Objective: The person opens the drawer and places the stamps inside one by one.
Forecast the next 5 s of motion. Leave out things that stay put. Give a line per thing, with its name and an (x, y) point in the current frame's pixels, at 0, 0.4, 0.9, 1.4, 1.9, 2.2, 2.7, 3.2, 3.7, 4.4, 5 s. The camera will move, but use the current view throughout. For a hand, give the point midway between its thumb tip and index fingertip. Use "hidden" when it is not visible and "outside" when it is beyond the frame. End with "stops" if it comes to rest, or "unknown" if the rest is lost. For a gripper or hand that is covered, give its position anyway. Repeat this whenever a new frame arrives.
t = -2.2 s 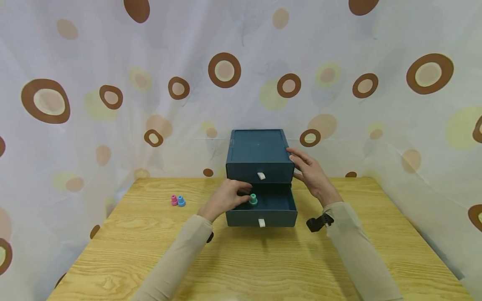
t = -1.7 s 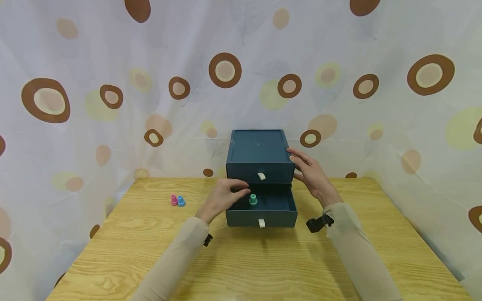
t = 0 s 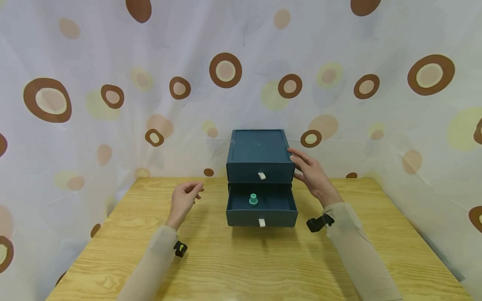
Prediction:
blue stamp: (182, 201) (182, 201) (182, 201) (182, 201) (184, 202) (184, 203) (186, 205) (189, 202) (196, 194) (203, 188) (211, 187)
left hand: (211, 182) (207, 184) (197, 187) (191, 190) (191, 194) (193, 197) (196, 200) (198, 197) (205, 188) (212, 184) (220, 183)

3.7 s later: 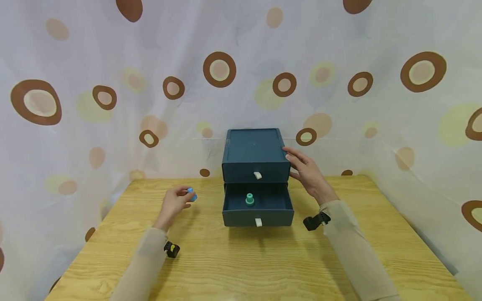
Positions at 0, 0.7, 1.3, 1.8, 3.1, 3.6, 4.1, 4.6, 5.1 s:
blue stamp: (192, 195) (198, 189) (207, 187) (213, 185) (232, 188) (238, 192) (240, 196) (240, 196) (238, 199)
left hand: (201, 189) (208, 185) (216, 183) (221, 180) (240, 183) (246, 187) (248, 192) (248, 192) (245, 190)

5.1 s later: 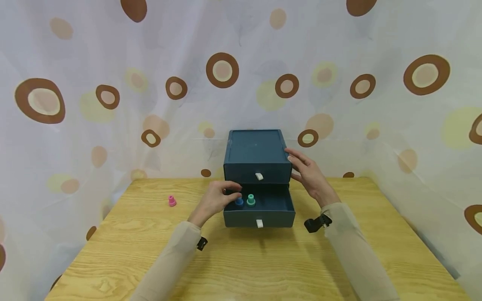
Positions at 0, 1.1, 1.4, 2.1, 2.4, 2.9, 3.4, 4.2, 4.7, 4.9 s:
left hand: (247, 191) (217, 191) (213, 194) (205, 196) (197, 197) (180, 196) (180, 194) (184, 198) (186, 196) (187, 195)

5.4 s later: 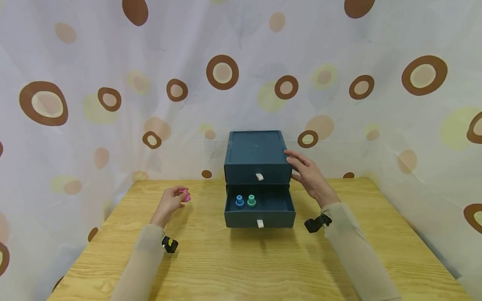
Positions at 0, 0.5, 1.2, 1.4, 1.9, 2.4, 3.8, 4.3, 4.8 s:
pink stamp: (187, 196) (188, 194) (191, 193) (193, 191) (200, 187) (207, 186) (232, 182) (245, 184) (256, 189)
left hand: (195, 189) (197, 187) (201, 187) (204, 185) (209, 181) (215, 180) (241, 180) (254, 182) (264, 188)

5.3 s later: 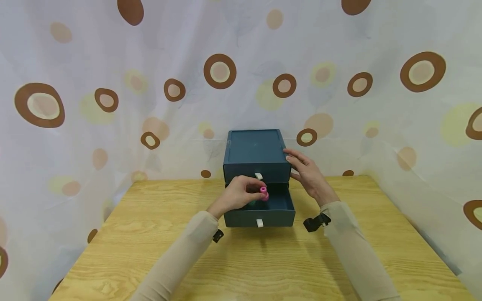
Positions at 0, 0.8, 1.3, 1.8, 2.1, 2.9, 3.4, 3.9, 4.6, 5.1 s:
dark blue drawer with white tab: (260, 216) (260, 216) (260, 216) (260, 216) (260, 216) (260, 216) (260, 215) (259, 214) (259, 207) (259, 202)
left hand: (271, 191) (274, 195) (268, 189) (265, 188) (266, 192) (268, 214) (268, 221) (267, 220) (267, 213) (267, 207)

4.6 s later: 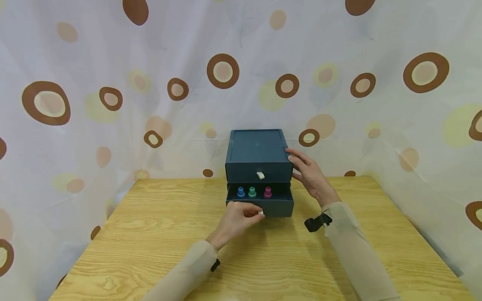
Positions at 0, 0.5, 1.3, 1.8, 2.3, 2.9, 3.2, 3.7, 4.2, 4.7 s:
dark blue drawer with white tab: (261, 207) (260, 202) (260, 194) stops
left hand: (269, 212) (268, 206) (268, 196) (268, 195) (265, 194) (261, 188) (257, 184) (248, 176) (235, 160) (237, 155)

